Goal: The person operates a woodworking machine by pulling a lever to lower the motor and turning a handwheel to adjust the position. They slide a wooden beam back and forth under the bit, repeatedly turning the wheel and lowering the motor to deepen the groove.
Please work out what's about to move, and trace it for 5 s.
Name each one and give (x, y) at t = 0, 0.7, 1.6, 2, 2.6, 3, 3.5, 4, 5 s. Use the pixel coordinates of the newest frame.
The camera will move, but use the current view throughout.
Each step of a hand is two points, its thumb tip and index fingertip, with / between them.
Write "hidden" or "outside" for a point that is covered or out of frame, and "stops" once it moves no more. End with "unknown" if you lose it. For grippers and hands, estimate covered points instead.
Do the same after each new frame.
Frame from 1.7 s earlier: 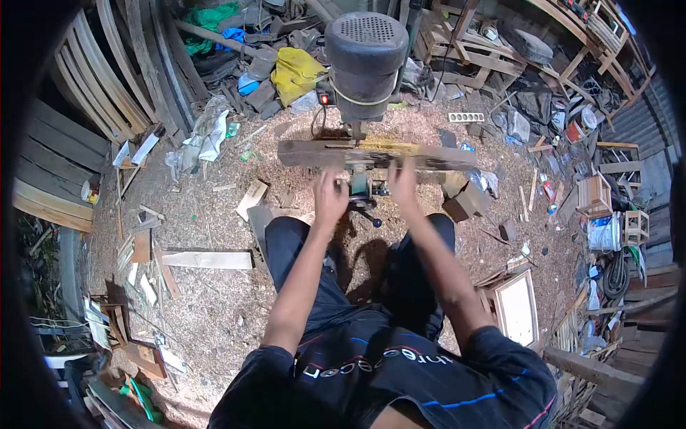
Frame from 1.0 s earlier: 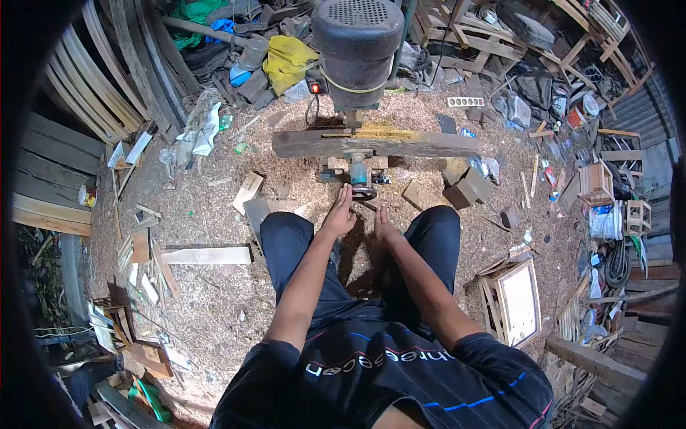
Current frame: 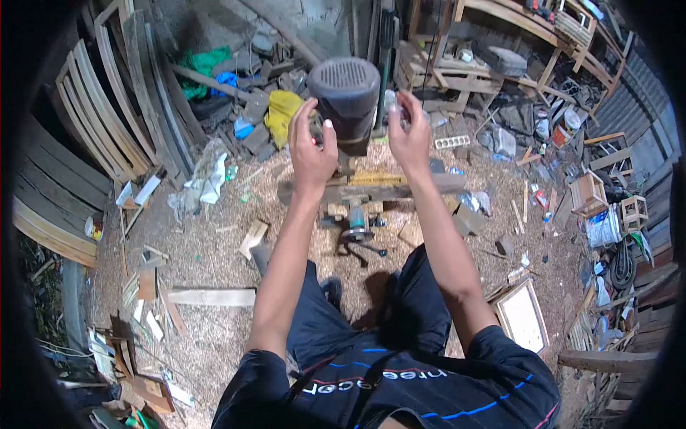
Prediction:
green feed lever with black grip: (386, 51) (392, 90) (375, 136) (373, 138) (381, 79) (381, 68) stops
left hand: (327, 123)/(315, 101) (356, 113)/(351, 89) (334, 190)/(325, 166) (334, 193)/(324, 168) (326, 118)/(318, 100) (324, 133)/(316, 117) (354, 248)/(346, 226) (355, 253)/(343, 226) (327, 154)/(315, 134)
right hand: (394, 108)/(402, 93) (407, 38)/(393, 57) (417, 147)/(407, 151) (415, 149)/(404, 152) (391, 34)/(396, 26) (388, 55)/(400, 45) (370, 265)/(382, 244) (367, 274)/(386, 249) (388, 132)/(392, 122)

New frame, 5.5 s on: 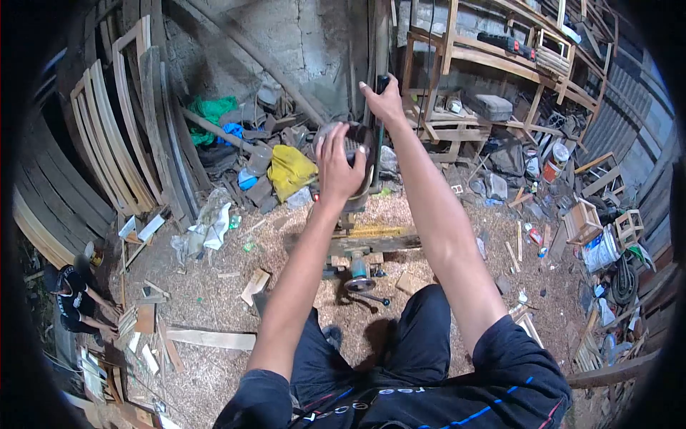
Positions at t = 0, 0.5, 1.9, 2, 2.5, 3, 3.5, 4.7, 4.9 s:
green feed lever with black grip: (379, 120) (384, 160) (379, 134) (382, 119) (377, 126) (377, 126) (377, 126) (377, 126) (381, 120)
left hand: (358, 150)/(346, 125) (370, 156)/(348, 130) (343, 167)/(329, 141) (343, 163)/(329, 138) (331, 250)/(319, 236) (352, 303)/(342, 281) (353, 299)/(345, 278) (355, 137)/(354, 128) (357, 137)/(352, 127)
right hand: (364, 85)/(389, 76) (397, 115)/(386, 131) (383, 105)/(396, 89) (383, 107)/(389, 95) (394, 238)/(396, 239) (369, 321)/(383, 304) (372, 320)/(383, 300) (358, 67)/(383, 76) (378, 58)/(373, 84)

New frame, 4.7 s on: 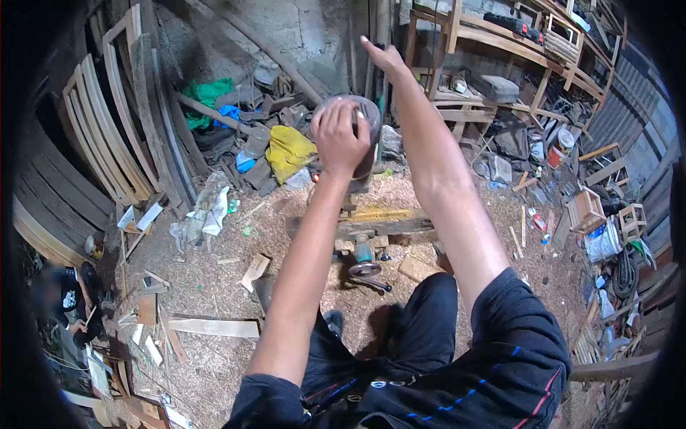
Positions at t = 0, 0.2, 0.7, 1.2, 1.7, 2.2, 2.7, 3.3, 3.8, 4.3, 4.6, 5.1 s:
green feed lever with black grip: (385, 102) (385, 98) (386, 147) (391, 193) (386, 118) (381, 106) (381, 106) (381, 106) (381, 106) (381, 106) (384, 91) (389, 142)
left hand: (358, 117)/(356, 107) (359, 117)/(354, 106) (355, 126)/(352, 116) (353, 132)/(352, 123) (356, 118)/(355, 107) (356, 121)/(354, 109) (347, 262)/(339, 246) (357, 287)/(346, 263) (358, 285)/(349, 266) (354, 132)/(343, 116) (363, 122)/(356, 110) (364, 129)/(356, 120)
right hand: (359, 42)/(387, 52) (382, 33)/(376, 61) (405, 93)/(392, 109) (412, 204)/(403, 213) (394, 77)/(399, 68) (383, 101)/(386, 86) (384, 249)/(389, 241) (372, 302)/(386, 289) (377, 290)/(382, 283) (396, 86)/(401, 81) (365, 50)/(384, 49) (402, 86)/(392, 102)

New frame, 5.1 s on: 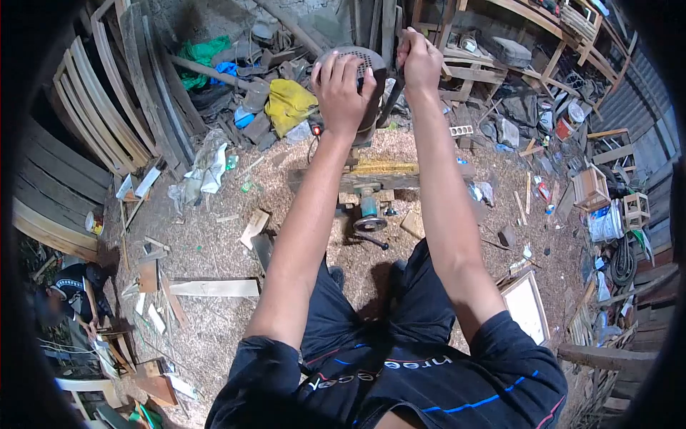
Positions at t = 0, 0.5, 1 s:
green feed lever with black grip: (396, 88) (401, 128) (407, 112)
right hand: (412, 28)/(401, 44) (424, 117)/(414, 133) (424, 96)/(417, 92)

